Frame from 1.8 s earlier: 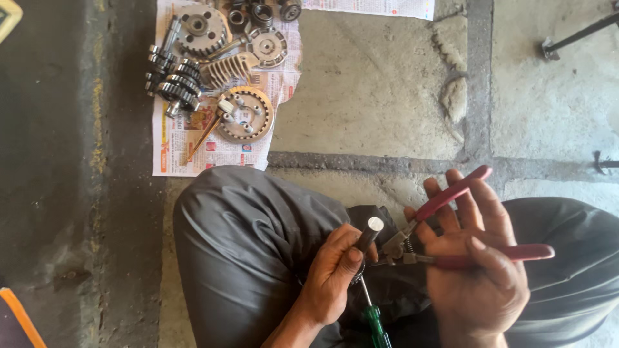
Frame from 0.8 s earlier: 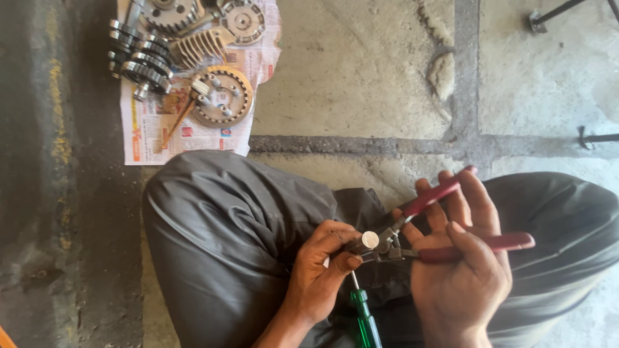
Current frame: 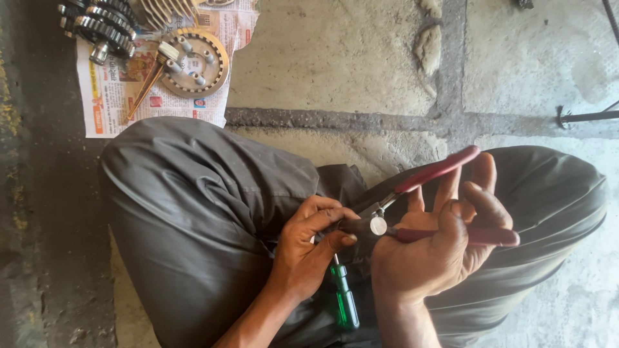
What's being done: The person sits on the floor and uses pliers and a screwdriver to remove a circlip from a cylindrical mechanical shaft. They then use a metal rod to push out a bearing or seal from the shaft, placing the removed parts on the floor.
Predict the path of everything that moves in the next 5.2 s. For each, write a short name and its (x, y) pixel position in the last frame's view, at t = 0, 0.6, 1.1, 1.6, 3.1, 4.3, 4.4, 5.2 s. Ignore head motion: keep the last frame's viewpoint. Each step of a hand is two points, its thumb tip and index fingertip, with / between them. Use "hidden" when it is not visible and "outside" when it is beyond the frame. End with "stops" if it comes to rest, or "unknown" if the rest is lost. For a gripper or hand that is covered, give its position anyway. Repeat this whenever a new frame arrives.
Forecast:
red-handled circlip pliers: (399, 213) (390, 220) (369, 234) (349, 241) (354, 229) (345, 243) (349, 238) (366, 246)
green-handled screwdriver: (339, 276) (339, 276) (339, 276) (339, 276) (339, 276) (307, 215) (309, 201) (337, 220)
cylindrical steel shaft: (358, 227) (356, 224) (356, 221) (319, 230) (339, 227) (316, 220) (319, 206) (350, 216)
left hand: (358, 239)/(357, 220) (357, 237)/(357, 219) (360, 231)/(359, 216) (312, 236)/(313, 203) (327, 252)/(320, 215) (334, 241)/(308, 204) (338, 218)/(325, 201) (350, 228)/(344, 212)
right hand: (454, 204)/(482, 192) (449, 252)/(499, 192) (390, 257)/(442, 229) (391, 254)/(435, 224) (384, 252)/(427, 231) (390, 256)/(436, 233) (400, 251)/(443, 221) (366, 281)/(394, 222)

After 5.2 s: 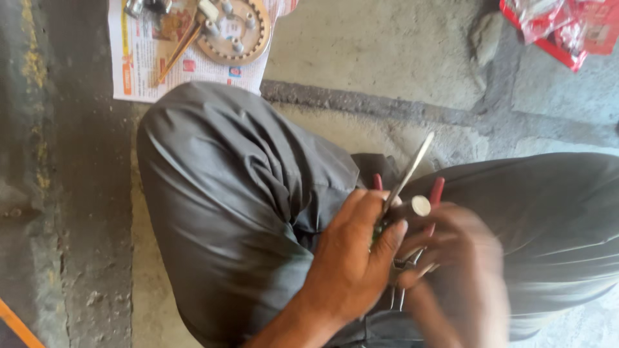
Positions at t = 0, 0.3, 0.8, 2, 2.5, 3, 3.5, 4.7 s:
red-handled circlip pliers: (414, 246) (401, 223) stops
green-handled screwdriver: (383, 215) (404, 209) (389, 205) (421, 309) (418, 296) (403, 304) (390, 310) (406, 295)
cylindrical steel shaft: (399, 213) (416, 216) (401, 203) (352, 210) (360, 212) (343, 200) (350, 208) (344, 215)
left hand: (398, 226)/(391, 207) (399, 256)/(405, 203) (390, 228)/(395, 193) (350, 212)/(367, 228) (356, 215)/(368, 236) (339, 204)/(357, 220) (348, 235)/(348, 196) (339, 233)/(338, 212)
right hand: (405, 283)/(442, 224) (409, 238)/(421, 213) (388, 241)/(382, 224) (455, 328)/(436, 309) (470, 340)/(426, 298) unknown

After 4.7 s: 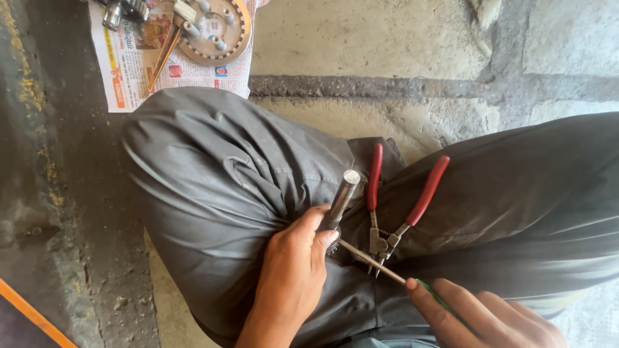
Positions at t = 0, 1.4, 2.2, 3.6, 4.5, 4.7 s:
green-handled screwdriver: (408, 284) (406, 288) (376, 285) (390, 285) (364, 284) (361, 278)
cylindrical steel shaft: (336, 211) (336, 210) (324, 197) (334, 198) (340, 201) (340, 199)
right hand: (442, 324)/(417, 281) (439, 317)/(415, 279) (396, 306)/(385, 281) (421, 319)/(401, 278) (378, 319)/(369, 273) (372, 316)/(366, 270)

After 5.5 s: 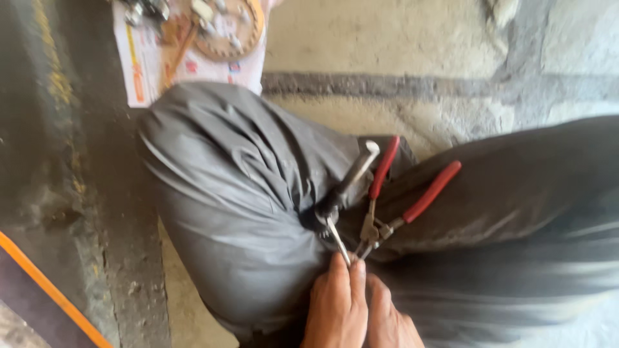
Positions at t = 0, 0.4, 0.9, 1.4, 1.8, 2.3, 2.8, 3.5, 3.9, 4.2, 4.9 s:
red-handled circlip pliers: (390, 211) (390, 211) (390, 211) (390, 211) (390, 211) (390, 211) (390, 211) (376, 221) (394, 210) (382, 203) (343, 175)
green-handled screwdriver: (348, 265) (350, 294) (339, 289) (344, 312) (324, 293) (324, 299) (320, 286) (330, 286) stops
cylindrical steel shaft: (344, 188) (344, 188) (344, 188) (352, 197) (346, 200) (343, 203) (338, 194) (321, 202) stops
left hand: (357, 263)/(354, 263) (350, 252)/(359, 271) (343, 284)/(356, 285) (353, 317)/(339, 276) (331, 312)/(316, 262) (331, 306)/(325, 254) (327, 294)/(327, 251) (334, 297)/(331, 247) stops
right hand: (365, 305)/(369, 274) (480, 232)/(452, 174) (357, 188)/(354, 147) (352, 187)/(353, 179) (346, 194)/(350, 183) (339, 197)/(345, 183) (343, 178)/(347, 171) (419, 217)/(360, 181) (448, 223)/(398, 181) (443, 183)/(379, 170) (408, 191)/(333, 191)

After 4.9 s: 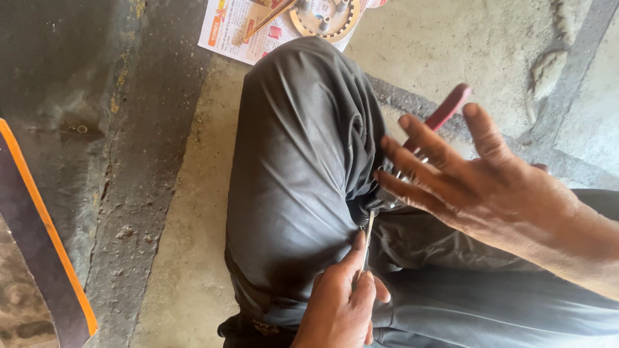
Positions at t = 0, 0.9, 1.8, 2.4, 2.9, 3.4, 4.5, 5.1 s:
red-handled circlip pliers: (411, 169) (401, 169) (400, 181) (516, 103) (537, 138) (419, 182) (410, 177) (414, 173)
right hand: (455, 203)/(391, 182) (436, 217)/(389, 176) (422, 182)/(431, 157) (469, 148)/(458, 134) (512, 160)/(499, 145) (468, 213)/(433, 192) (465, 209)/(438, 187) (469, 210)/(453, 188)

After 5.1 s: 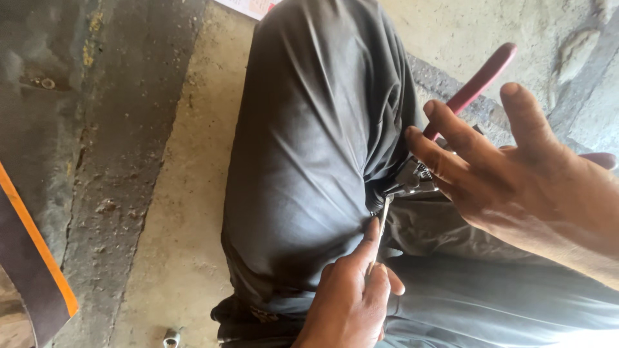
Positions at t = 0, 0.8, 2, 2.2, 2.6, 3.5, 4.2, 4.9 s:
red-handled circlip pliers: (435, 159) (430, 161) (441, 165) (439, 163) (437, 160) (449, 149) (437, 164) (422, 152)
left hand: (380, 270)/(377, 221) (381, 269)/(376, 222) (382, 270)/(377, 221) (382, 270)/(380, 223) (383, 269)/(377, 220) (381, 276)/(377, 229) (378, 279)/(376, 230) (383, 267)/(364, 230)
right hand: (487, 202)/(471, 179) (485, 186)/(475, 170) (472, 207)/(459, 170) (480, 206)/(459, 174) (495, 199)/(480, 178) (499, 203)/(457, 158) (525, 184)/(502, 165) (533, 180)/(463, 173)

